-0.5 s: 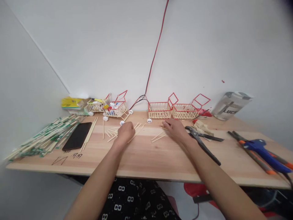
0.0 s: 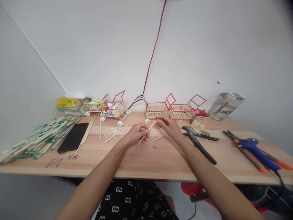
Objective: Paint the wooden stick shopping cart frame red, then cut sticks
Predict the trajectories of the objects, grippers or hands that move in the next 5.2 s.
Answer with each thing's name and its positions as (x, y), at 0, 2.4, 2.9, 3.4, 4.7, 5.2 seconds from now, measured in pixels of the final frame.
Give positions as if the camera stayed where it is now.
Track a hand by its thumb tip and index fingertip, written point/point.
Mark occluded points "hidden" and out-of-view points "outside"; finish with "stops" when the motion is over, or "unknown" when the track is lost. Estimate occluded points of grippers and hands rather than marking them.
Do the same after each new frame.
thin wooden stick: (146, 133) (141, 130) (142, 130) (142, 130) (137, 133) (140, 132)
blue hot glue gun: (254, 150) (254, 150) (257, 147) (276, 144) (162, 119) (156, 117)
left hand: (151, 131)/(149, 130) (149, 127)/(147, 128) (150, 128)/(148, 129) (149, 127)/(147, 129) (144, 122)/(145, 125) (144, 120)/(146, 125)
right hand: (158, 121)/(155, 120) (274, 153)/(292, 156) (253, 153)/(263, 158) (262, 144)/(280, 139) (161, 125)/(160, 130) (160, 126)/(161, 136)

